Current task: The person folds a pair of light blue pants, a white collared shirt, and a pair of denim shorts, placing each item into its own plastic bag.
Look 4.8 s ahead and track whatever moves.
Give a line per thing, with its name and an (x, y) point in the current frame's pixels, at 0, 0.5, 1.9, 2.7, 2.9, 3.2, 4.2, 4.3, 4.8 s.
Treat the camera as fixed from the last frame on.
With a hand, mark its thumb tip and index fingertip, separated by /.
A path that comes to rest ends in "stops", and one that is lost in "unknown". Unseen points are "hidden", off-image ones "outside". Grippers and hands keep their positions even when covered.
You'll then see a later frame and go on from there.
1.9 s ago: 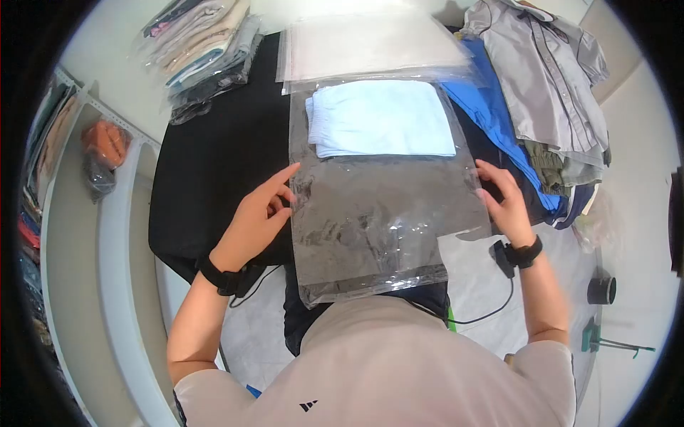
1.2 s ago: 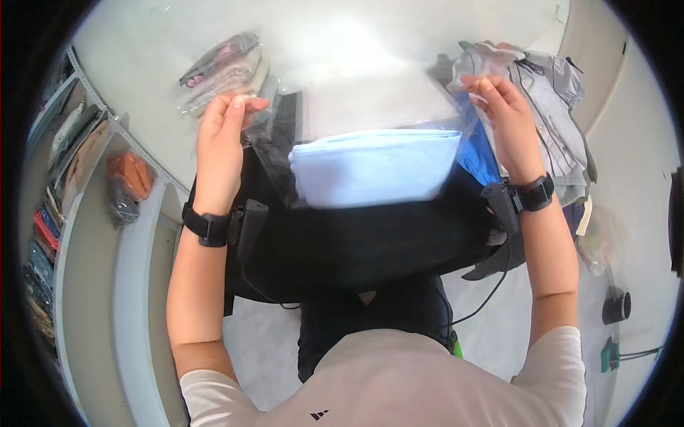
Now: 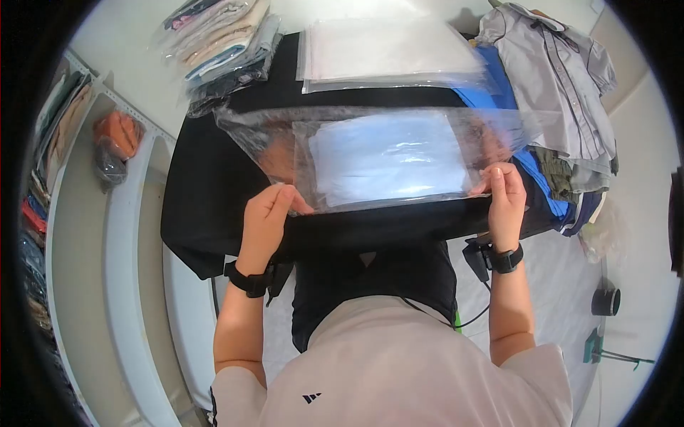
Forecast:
clear plastic bag with light blue pants: (385, 160) (386, 128) (383, 150) (378, 145) (378, 142) (373, 131) (374, 142) stops
left hand: (291, 190)/(302, 208) (227, 41)/(247, 59) (294, 155)/(301, 150) (297, 149)/(299, 173) (300, 149)/(302, 169) (353, 149)/(354, 106) unknown
right hand: (495, 168)/(486, 171) (524, 46)/(508, 48) (466, 144)/(459, 157) (472, 146)/(474, 138) (405, 177)/(398, 138) (389, 169)/(383, 132) (399, 168)/(389, 135) (402, 168)/(391, 133) (412, 165)/(389, 131)

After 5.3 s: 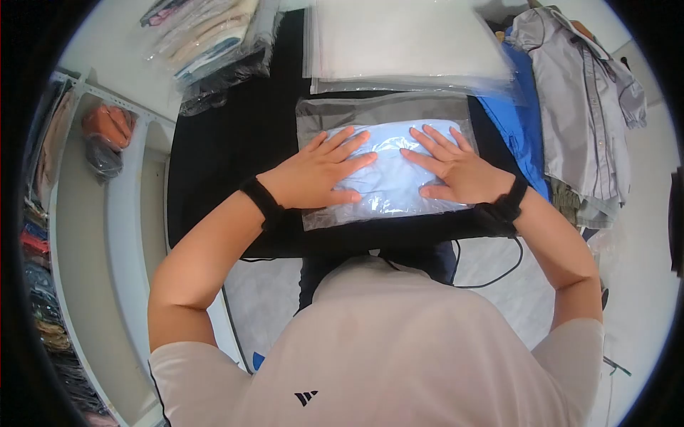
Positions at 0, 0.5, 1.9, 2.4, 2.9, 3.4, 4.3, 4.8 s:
clear plastic bag with light blue pants: (390, 165) (397, 166) (390, 172) (390, 172) (399, 160) (391, 189) (399, 184) (392, 185)
left hand: (353, 197)/(372, 157) (335, 169)/(333, 130) (318, 144)/(315, 148) (319, 148)/(323, 144) (305, 188)/(307, 164) (306, 254)/(315, 220) (298, 225)/(304, 223) (307, 207)/(308, 219)
right hand: (427, 193)/(408, 151) (460, 160)/(439, 119) (463, 142)/(456, 139) (461, 138)/(467, 143) (488, 174)/(484, 149) (468, 234)/(469, 202) (491, 217)/(487, 210) (475, 212)/(482, 211)

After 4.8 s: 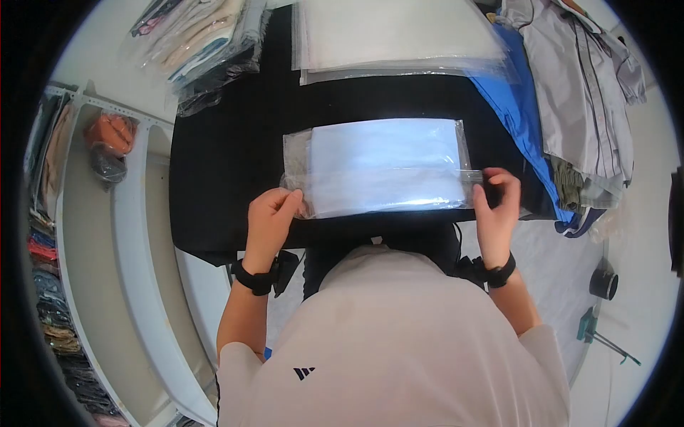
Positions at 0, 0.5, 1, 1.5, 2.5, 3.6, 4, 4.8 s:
clear plastic bag with light blue pants: (382, 168) (380, 164) (380, 165) (381, 160) (377, 137) (365, 137) outside outside
left hand: (298, 194)/(301, 207) (326, 219)/(326, 192) (346, 217)/(364, 177) (340, 202)/(361, 173) (260, 118)/(269, 119) (288, 121)/(293, 108) unknown
right hand: (470, 192)/(477, 190) (406, 212)/(386, 194) (415, 214)/(396, 184) (427, 210)/(410, 181) (485, 111)/(480, 106) (457, 117)/(458, 128) (474, 120)/(465, 120) (476, 117)/(466, 118)

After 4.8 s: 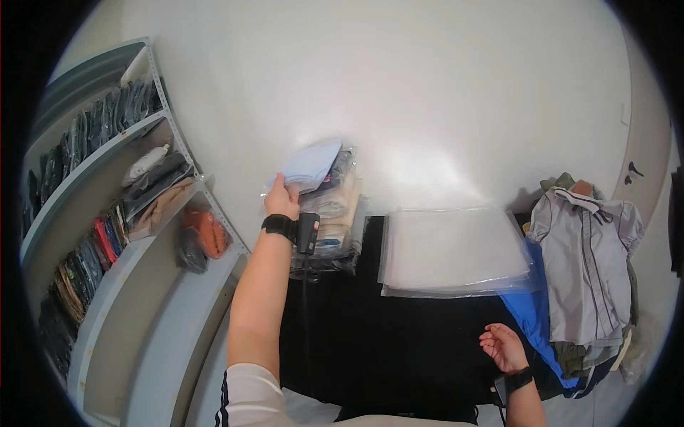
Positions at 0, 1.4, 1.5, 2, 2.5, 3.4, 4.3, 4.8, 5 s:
white collared shirt with dark piping: (587, 262) (574, 266) (573, 263) (530, 250) (372, 257) (318, 257) (411, 341) (412, 348) (402, 356)
left hand: (280, 174)/(286, 176) (352, 291)/(357, 292) (352, 292)/(356, 292) (394, 319)/(394, 288) (298, 255)/(300, 237) (187, 298)/(169, 264) (340, 421)/(357, 390) (317, 391)/(333, 383) (303, 391)/(314, 383)
right hand: (495, 327)/(489, 328) (593, 209)/(594, 198) (603, 199)/(604, 189) (603, 169)/(594, 124) (524, 140)/(496, 100) (490, 118)/(458, 119) (505, 404)/(497, 379) (508, 392)/(509, 383) (489, 410)/(489, 404)

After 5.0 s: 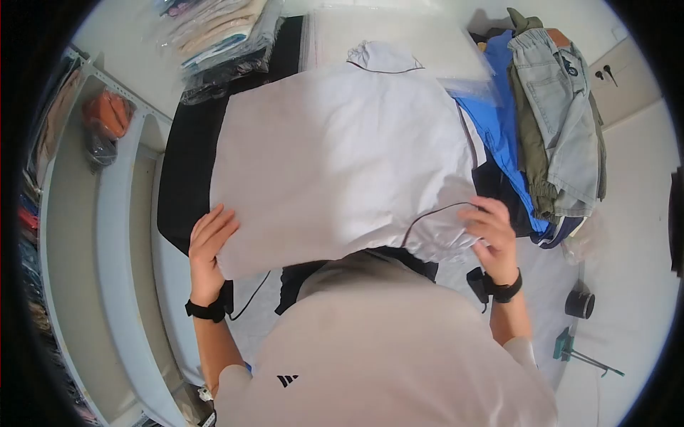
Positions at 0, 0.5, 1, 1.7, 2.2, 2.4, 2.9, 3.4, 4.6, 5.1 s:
white collared shirt with dark piping: (342, 165) (345, 162) (336, 134) (337, 135) (318, 137) (318, 143) (327, 141) (346, 145) (335, 142) (334, 146)
left hand: (227, 241)/(236, 223) (232, 235)/(252, 215) (217, 183)/(227, 192) (229, 165)/(224, 180) (224, 201)/(225, 201) (225, 202)/(223, 212) (227, 210)/(215, 216) (229, 214)/(215, 219) (243, 101)/(246, 88) (227, 125)/(231, 114)
right hand: (468, 239)/(468, 230) (463, 208)/(450, 173) (463, 157)/(460, 157) (452, 141)/(457, 145) (467, 164)/(467, 165) (464, 168)/(468, 172) (461, 175)/(474, 172) (470, 184)/(482, 178) (403, 76)/(403, 55) (450, 103)/(443, 92)

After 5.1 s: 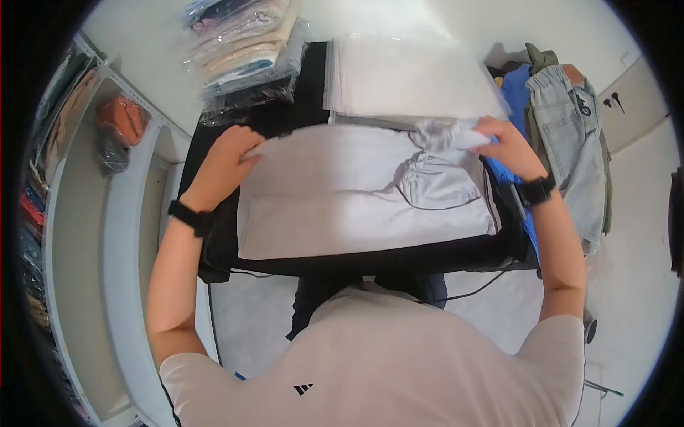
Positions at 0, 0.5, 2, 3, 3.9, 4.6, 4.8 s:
white collared shirt with dark piping: (363, 192) (375, 206) (361, 206) (367, 206) (358, 213) (392, 202) (433, 205)
left hand: (255, 160)/(259, 150) (264, 219)/(280, 203) (253, 198)/(240, 199) (249, 204)/(230, 185) (247, 214)/(253, 195) (356, 160)/(353, 143) (465, 166)/(457, 157)
right hand: (474, 153)/(468, 141) (480, 180)/(467, 167) (399, 236)/(402, 197) (399, 236)/(403, 198) (377, 236)/(381, 193) (365, 255)/(364, 226) (417, 250)/(421, 227)

